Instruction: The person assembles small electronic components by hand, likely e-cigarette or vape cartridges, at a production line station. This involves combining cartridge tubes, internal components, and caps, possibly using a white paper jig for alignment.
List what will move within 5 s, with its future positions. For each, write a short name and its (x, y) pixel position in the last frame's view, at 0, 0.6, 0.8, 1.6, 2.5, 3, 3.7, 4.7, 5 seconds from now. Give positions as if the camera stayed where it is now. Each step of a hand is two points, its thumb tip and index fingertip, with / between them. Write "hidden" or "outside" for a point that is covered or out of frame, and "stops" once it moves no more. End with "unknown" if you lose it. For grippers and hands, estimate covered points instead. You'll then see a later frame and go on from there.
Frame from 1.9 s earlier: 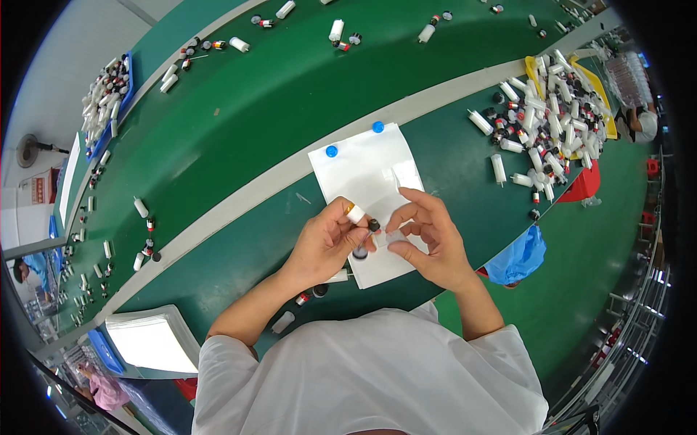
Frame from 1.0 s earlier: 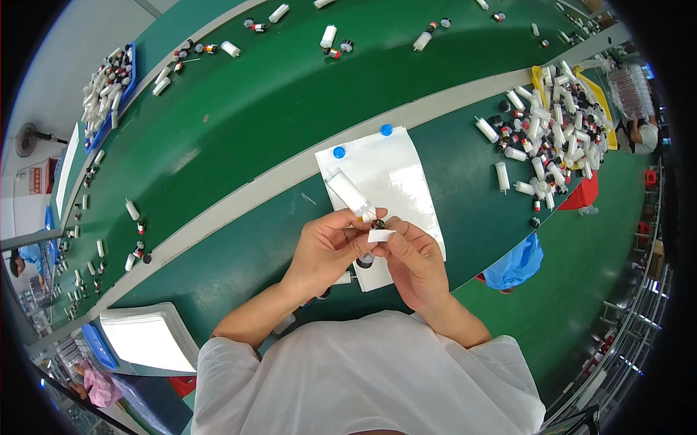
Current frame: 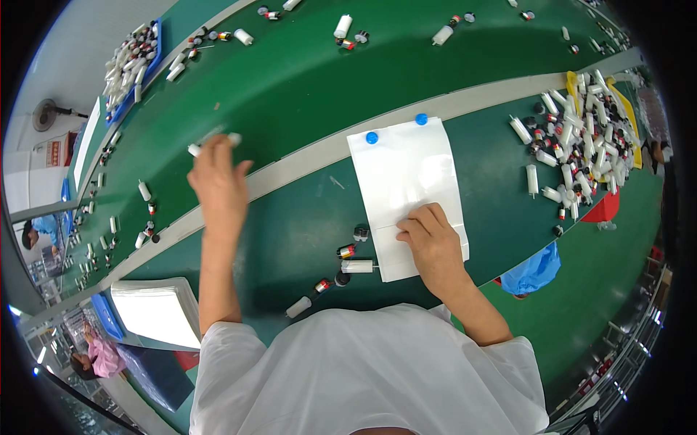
white tube cartridge assembly with wired caps: (203, 148) (180, 173) stops
white tube cartridge assembly with wired caps: (344, 30) (344, 30) (344, 30) (300, 35) (424, 207) (422, 199) (435, 178) (438, 160) (420, 143)
white adhesive strip: hidden (415, 214) (423, 201) (454, 138) (425, 153) (414, 162) (429, 143) (428, 150) (419, 194)
left hand: (248, 168)/(235, 144) (373, 253)/(392, 240) (374, 257)/(402, 242) (315, 62)/(320, 47) (386, 196)/(391, 184) (393, 201)/(393, 177) (404, 203)/(400, 183) (411, 204)/(424, 198) (411, 204)/(414, 183)
right hand: (408, 237)/(407, 228) (435, 213)/(437, 207) (418, 231)/(415, 214) (447, 178)/(459, 154) (416, 210)/(431, 165) (412, 211)/(423, 173) (421, 195)/(434, 158) (429, 177)/(437, 166) (427, 198)/(428, 200)

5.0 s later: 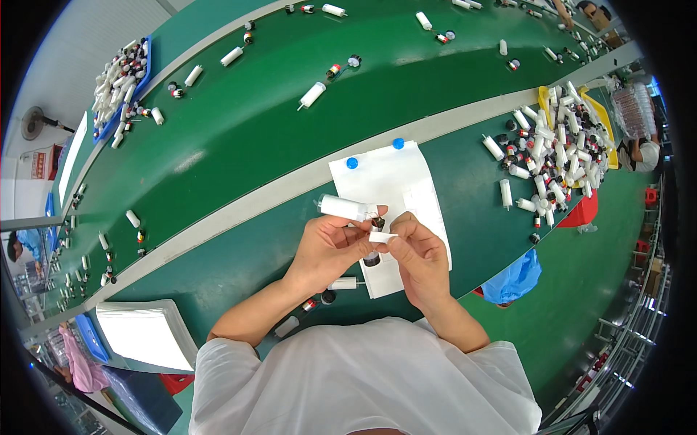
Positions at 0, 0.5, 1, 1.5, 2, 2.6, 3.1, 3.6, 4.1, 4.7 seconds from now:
white tube cartridge assembly with wired caps: (354, 212) (365, 260) (201, 162) stops
white tube cartridge assembly with wired caps: (318, 90) (318, 90) (318, 90) (344, 119) (396, 238) (434, 182) (439, 178) (420, 159) (433, 153) (271, 115)
white adhesive strip: hidden hidden hidden hidden (416, 191) (452, 151) (465, 158) (437, 191) (407, 220) hidden
left hand: (375, 246)/(377, 223) (369, 246)/(377, 241) (247, 139)/(238, 112) (331, 133)/(326, 117) (388, 275)/(376, 255) (400, 235)/(391, 212) (400, 215)/(397, 197) (403, 228)/(412, 207) (405, 228)/(414, 209) (308, 204)/(306, 186)
right hand: (390, 241)/(392, 243) (384, 246)/(386, 232) (393, 254)/(387, 245) (406, 250)/(403, 244) (401, 249)/(417, 208) (441, 194)/(448, 160) (438, 208)/(461, 168) (431, 203)/(443, 199) (410, 219)/(416, 222) (395, 242)/(392, 232)

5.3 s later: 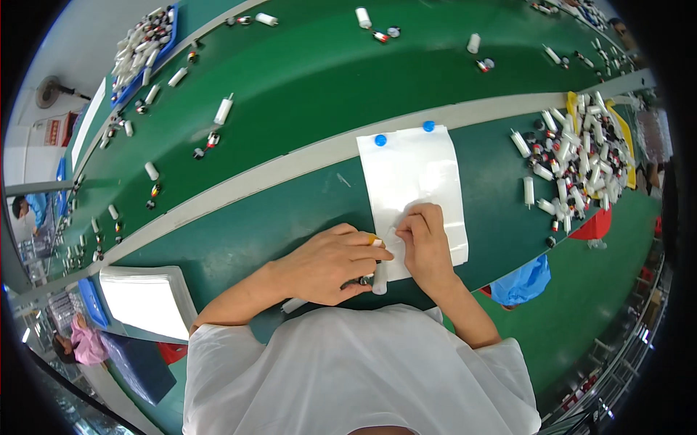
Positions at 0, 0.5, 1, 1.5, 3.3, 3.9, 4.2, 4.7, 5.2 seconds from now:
white tube cartridge assembly with wired caps: (377, 277) (397, 234) (413, 225) (424, 213) (240, 109) stops
white tube cartridge assembly with wired caps: (294, 304) (294, 304) (294, 304) (294, 304) (349, 264) (366, 238) (375, 221) (395, 188) (423, 189)
white adhesive strip: hidden (410, 186) (427, 179) (444, 156) hidden hidden hidden hidden hidden
white adhesive strip: hidden hidden hidden hidden hidden hidden (417, 203) (406, 150) (412, 156)
left hand: (363, 284)/(359, 274) (389, 251)/(384, 226) (381, 225)/(374, 214) (390, 218)/(401, 211) (354, 284)/(358, 252) (369, 259)/(394, 249) (365, 264)/(389, 247) (381, 195)/(387, 175) (387, 191)/(392, 177)
right hand: (407, 233)/(408, 228) (394, 253)/(414, 200) (422, 234)/(432, 187) (437, 221)/(441, 172) (415, 244)/(413, 234) (409, 240)/(403, 230) (427, 210)/(426, 203) (394, 209)/(410, 157) (410, 196)/(418, 161)

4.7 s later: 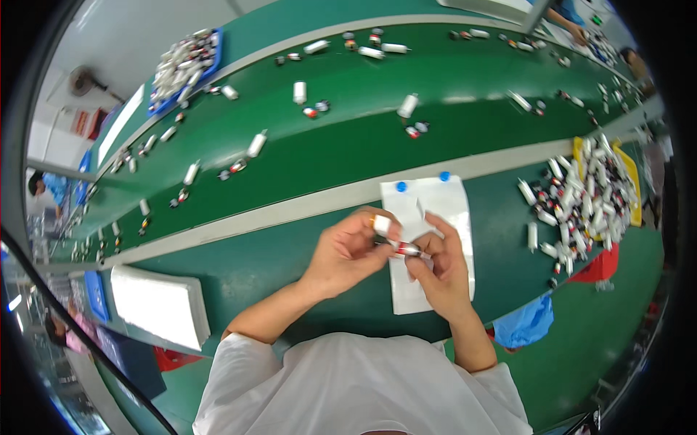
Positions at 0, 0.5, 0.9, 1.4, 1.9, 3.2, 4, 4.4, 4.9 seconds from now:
white tube cartridge assembly with wired caps: (404, 249) (434, 250) (432, 249) (409, 217) (420, 230) (276, 140) stops
white tube cartridge assembly with wired caps: (303, 98) (303, 98) (303, 98) (303, 98) (303, 98) (468, 217) (461, 226) (440, 214) (435, 212)
white adhesive strip: (421, 207) (427, 213) (419, 219) (443, 241) (426, 249) hidden hidden hidden hidden
left hand: (390, 255)/(397, 234) (400, 247)/(405, 234) (403, 247)/(408, 230) (417, 257)/(431, 243) (425, 256)/(430, 237) (419, 231)/(424, 224) (419, 253)/(430, 245) (424, 238)/(430, 232) (426, 239)/(430, 231)
right hand: (405, 269)/(426, 214) (422, 256)/(433, 219) (419, 258)/(427, 223) (439, 249)/(448, 245) (429, 255)/(433, 253) (468, 228)/(444, 219) (444, 250)/(449, 230) (433, 282)/(433, 270) (435, 292)/(435, 280)

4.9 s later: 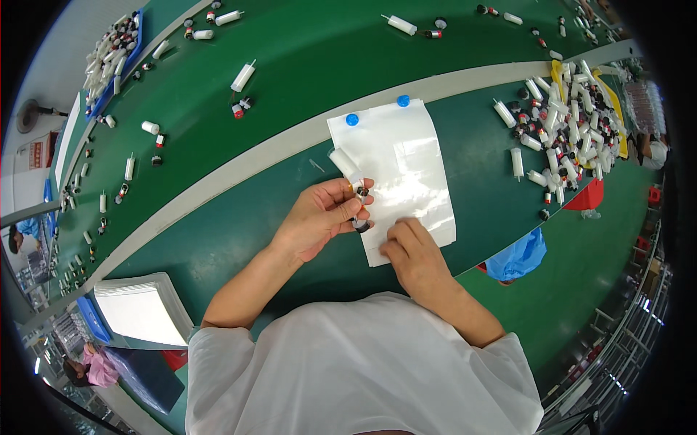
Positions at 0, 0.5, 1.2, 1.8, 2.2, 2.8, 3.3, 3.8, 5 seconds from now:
white tube cartridge assembly with wired caps: (351, 174) (383, 177) (380, 252) (246, 41) stops
white tube cartridge assembly with wired caps: (242, 84) (242, 84) (242, 84) (231, 95) (464, 155) (468, 168) (418, 132) (419, 127) (463, 148)
left hand: (362, 201)/(370, 186) (385, 220)/(390, 190) (382, 242)/(399, 242) (264, 123)/(250, 123) (381, 187)/(385, 177) (402, 194)/(408, 176) (397, 175)/(406, 163) (404, 175)/(408, 161) (432, 205)/(441, 193)
right hand: (389, 261)/(385, 248) (396, 222)/(398, 216) (387, 250)/(395, 224) (412, 204)/(402, 202) (433, 177)/(428, 164) (426, 195)/(433, 168) (428, 223)/(426, 209) (435, 222)/(433, 211) (445, 216)/(443, 205)

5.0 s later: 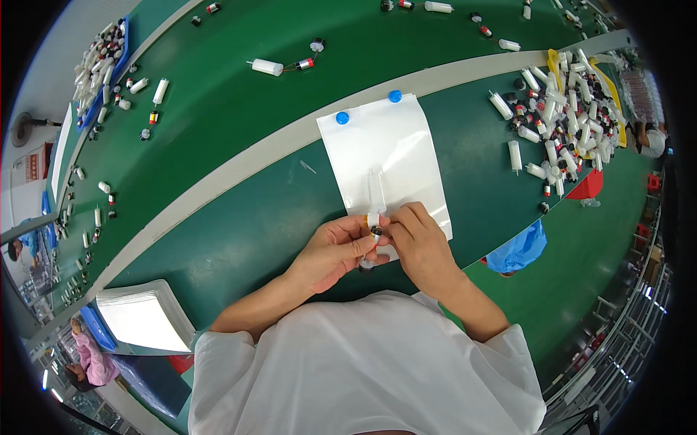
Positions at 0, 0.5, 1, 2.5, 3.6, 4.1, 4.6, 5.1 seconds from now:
white tube cartridge assembly with wired caps: (376, 204) (383, 203) (377, 185) (155, 162) stops
white tube cartridge assembly with wired caps: (277, 66) (277, 66) (277, 66) (423, 153) (438, 206) (459, 170) (483, 157) (495, 176)
white adhesive strip: hidden (415, 205) (389, 227) hidden hidden hidden hidden hidden
white adhesive strip: hidden hidden hidden hidden hidden (473, 153) (511, 124) (526, 91)
left hand: (373, 239)/(387, 221) (383, 237)/(391, 221) (387, 239)/(394, 207) (403, 167)/(402, 153) (419, 229)/(414, 221) (428, 198)/(431, 178) (421, 169)/(426, 154) (421, 175)/(427, 159)
right hand: (396, 243)/(393, 232) (423, 217)/(429, 210) (396, 228)/(399, 230) (428, 228)/(420, 204) (441, 224)/(441, 215) (487, 175)/(483, 154) (409, 201)/(509, 128) (452, 185)/(526, 104)

